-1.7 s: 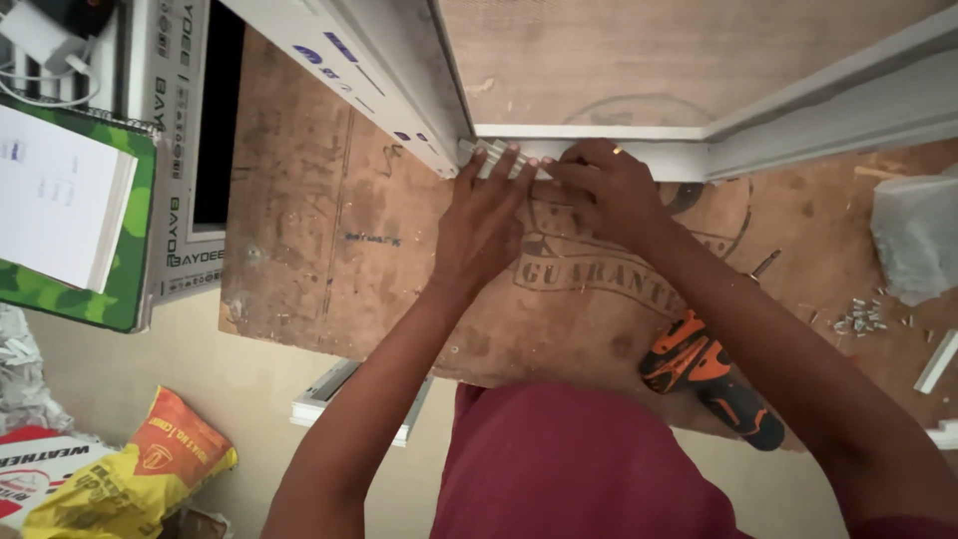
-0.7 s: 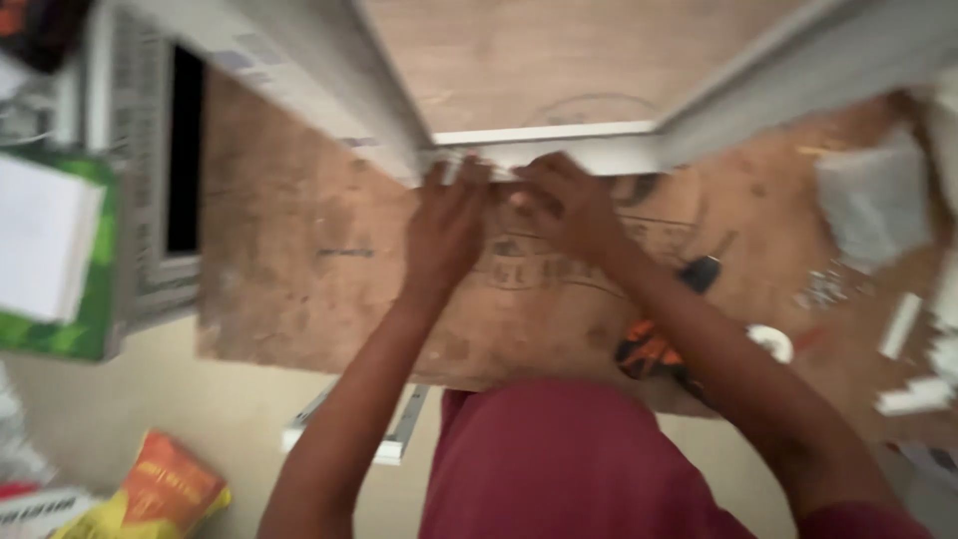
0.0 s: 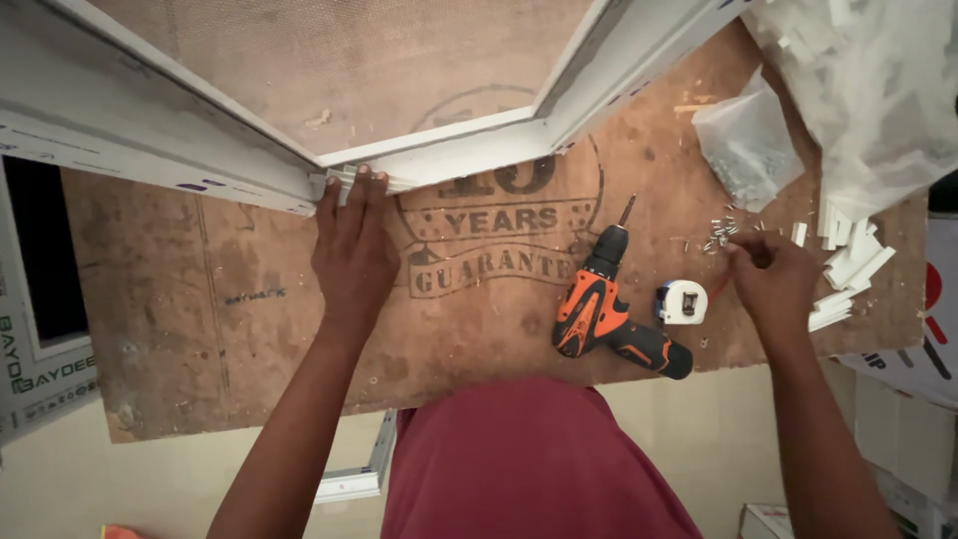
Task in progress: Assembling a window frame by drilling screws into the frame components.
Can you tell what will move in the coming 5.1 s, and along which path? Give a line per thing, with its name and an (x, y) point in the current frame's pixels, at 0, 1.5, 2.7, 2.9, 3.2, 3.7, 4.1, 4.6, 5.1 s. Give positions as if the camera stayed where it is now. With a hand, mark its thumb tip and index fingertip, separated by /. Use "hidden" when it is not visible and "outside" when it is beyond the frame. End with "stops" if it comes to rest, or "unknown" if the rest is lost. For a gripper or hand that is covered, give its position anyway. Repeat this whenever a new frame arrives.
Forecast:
orange and black cordless drill: (596, 310) (596, 310) (587, 310) (585, 313) (565, 324) (449, 192) (412, 180) (402, 172) (386, 175)
left hand: (363, 224)/(380, 176) (366, 228)/(374, 184) (363, 230)/(369, 186) stops
right hand: (732, 248)/(737, 241) (655, 195)/(654, 188) (595, 357)/(616, 257) (597, 356)/(600, 278) (574, 368)/(590, 304) (457, 253)/(481, 194) (415, 231)/(437, 171) (403, 224)/(423, 165) (392, 231)/(410, 169)

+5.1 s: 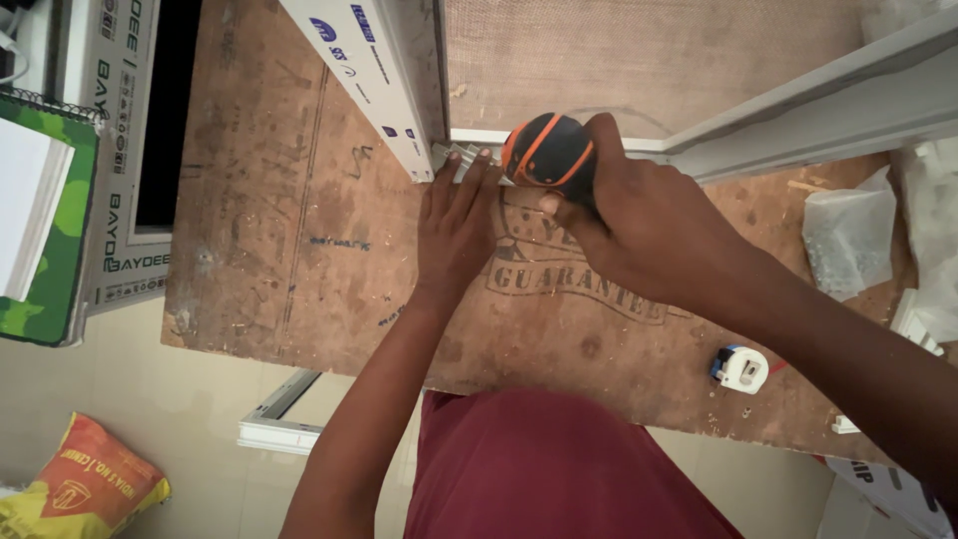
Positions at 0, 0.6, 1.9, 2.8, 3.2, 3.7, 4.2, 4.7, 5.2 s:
orange and black cordless drill: (554, 156) (551, 149) (590, 170) (620, 344) (626, 343) (626, 343) (626, 343) (626, 343) (626, 333)
left hand: (476, 202)/(494, 165) (479, 205)/(494, 167) (477, 200)/(493, 163) (514, 195)/(518, 174) (512, 191)/(522, 173) (486, 210)/(493, 176) (493, 218)/(496, 195) (492, 217)/(494, 194) (491, 211)/(479, 202)
right hand: (554, 210)/(589, 156) (549, 201)/(591, 145) (596, 233)/(631, 148) (642, 382)/(669, 332) (774, 330)/(771, 312) (761, 291)/(763, 284) (712, 246)/(713, 236) (699, 259)/(707, 245) (627, 391)/(652, 318)

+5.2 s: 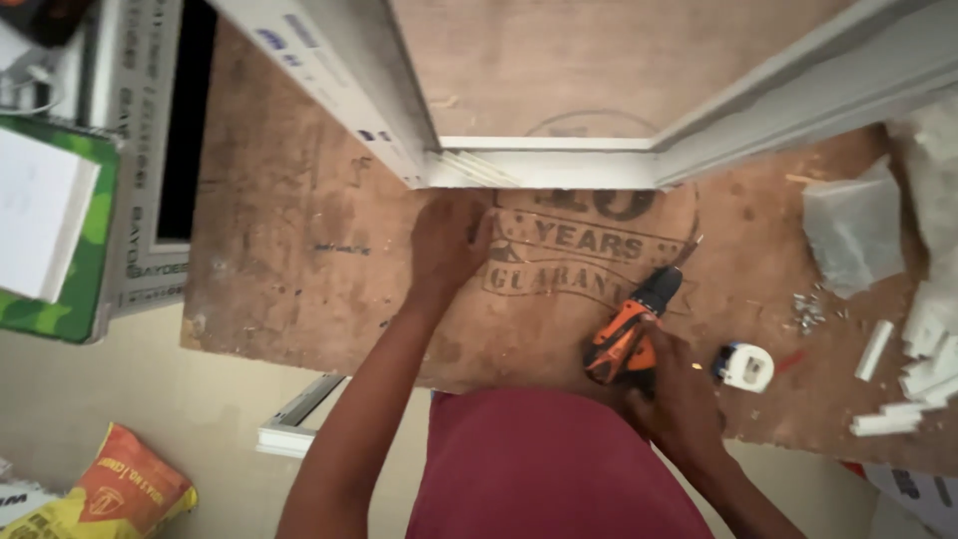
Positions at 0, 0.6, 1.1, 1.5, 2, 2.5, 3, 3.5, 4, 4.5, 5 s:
orange and black cordless drill: (629, 335) (596, 264) (545, 166) (530, 160) (507, 141) (498, 134) (498, 135) (500, 141) (501, 143) (621, 228) (652, 295)
small metal screw: (699, 240) (513, 191) hidden hidden hidden hidden hidden hidden hidden hidden hidden
left hand: (492, 215)/(480, 207) (484, 205)/(467, 179) (491, 200)/(467, 157) (490, 201)/(465, 157) (487, 199)/(464, 156) (488, 199)/(463, 156) (488, 199)/(462, 157) (489, 198)/(463, 158) (487, 197)/(459, 155) (488, 198)/(456, 152) (492, 202)/(469, 158)
right hand: (630, 394)/(653, 321) (600, 326)/(638, 272) (535, 212)/(566, 166) (520, 207)/(553, 160) (498, 188)/(535, 142) (494, 188)/(531, 129) (494, 188)/(530, 127) (495, 191)/(530, 134) (501, 195)/(531, 138) (614, 285)/(659, 234) (633, 334)/(670, 288)

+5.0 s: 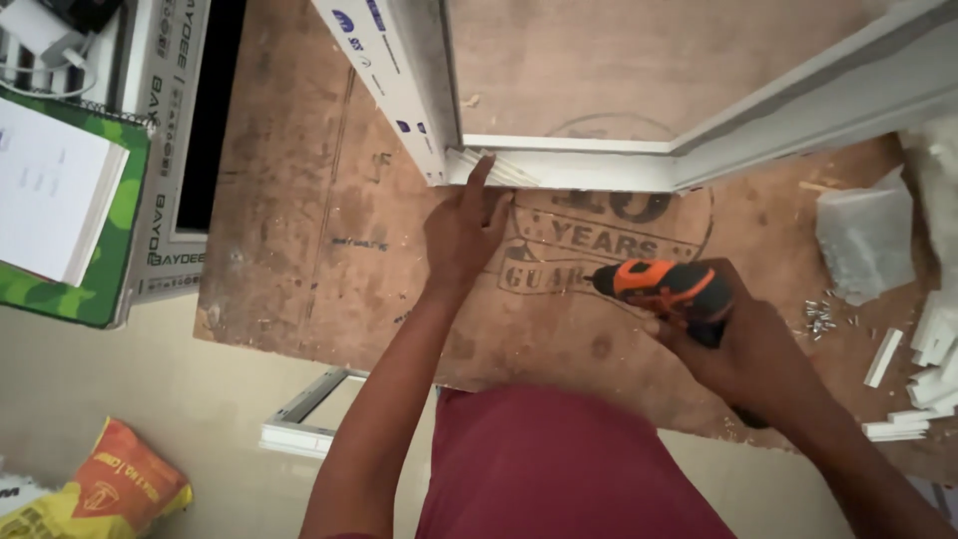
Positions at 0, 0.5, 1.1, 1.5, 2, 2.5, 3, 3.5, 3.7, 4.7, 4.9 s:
orange and black cordless drill: (669, 289) (629, 212) (631, 291) (615, 337) (615, 346) stops
short white plastic strip: (883, 358) (883, 358) (883, 358) (883, 358) (883, 358) (821, 301) (603, 224) (534, 166) (529, 164) (508, 153) (509, 152)
left hand: (508, 198)/(487, 153) (508, 205)/(499, 156) (513, 210)/(498, 159) (516, 210)/(512, 165) (525, 207)/(518, 156) (522, 205)/(496, 167) (512, 200)/(483, 166) (520, 215)/(517, 182) (524, 213)/(520, 168) (530, 212)/(528, 157) (527, 208)/(525, 157)
right hand: (652, 326)/(688, 283) (616, 254)/(627, 191) (634, 331)/(644, 263) (626, 384)/(648, 326) (875, 364)/(904, 362) (804, 329)/(833, 293) (623, 234)/(622, 212) (567, 191)/(558, 177) (559, 187)/(544, 171) (547, 189)/(538, 173) (544, 187)/(539, 171)

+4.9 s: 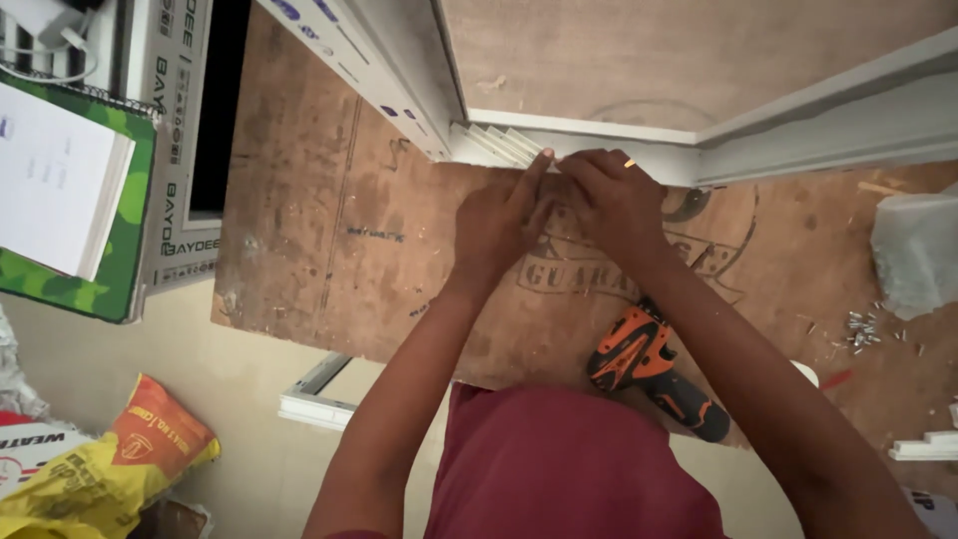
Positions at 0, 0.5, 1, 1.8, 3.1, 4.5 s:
orange and black cordless drill: (638, 353) (638, 353) (638, 353) (638, 353) (638, 353) (662, 236)
small metal screw: hidden hidden hidden hidden (714, 240) (579, 167)
right hand: (567, 184)/(562, 167) (619, 226)/(630, 188) (853, 339)/(886, 311) (883, 341)/(882, 328) (721, 258)/(736, 221) (659, 301)/(701, 249)

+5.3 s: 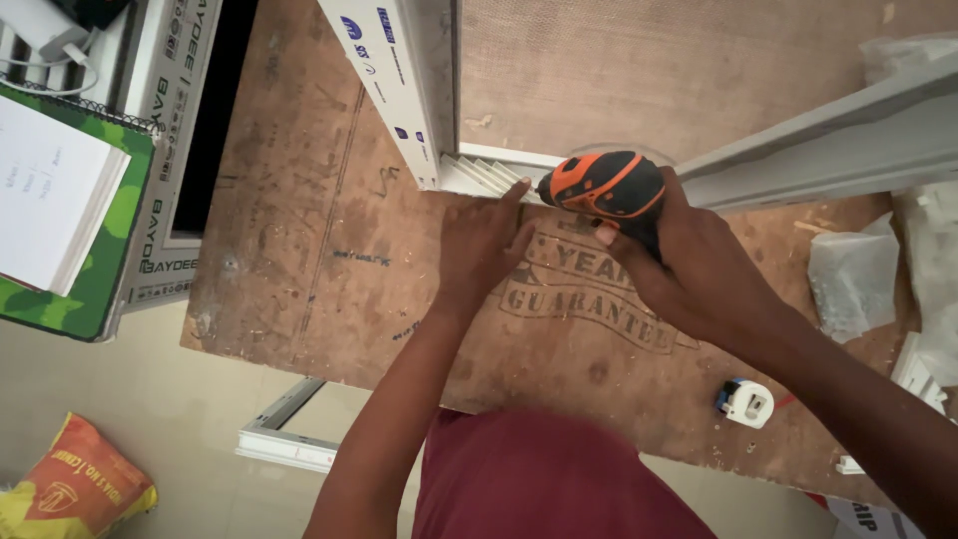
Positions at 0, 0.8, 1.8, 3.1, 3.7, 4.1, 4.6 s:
orange and black cordless drill: (606, 187) (591, 159) (574, 177) (631, 375) stops
small metal screw: hidden hidden hidden hidden (803, 340) (722, 292) (697, 285)
left hand: (531, 224)/(522, 179) (534, 223)/(523, 182) (530, 222)/(520, 179) (543, 203)/(533, 173) (537, 194)/(531, 171) stops
right hand: (605, 232)/(627, 180) (590, 207)/(625, 163) (582, 226)/(608, 167) (747, 376)/(761, 350) (809, 346)/(812, 336) (736, 294)/(735, 287) (711, 284)/(698, 279)

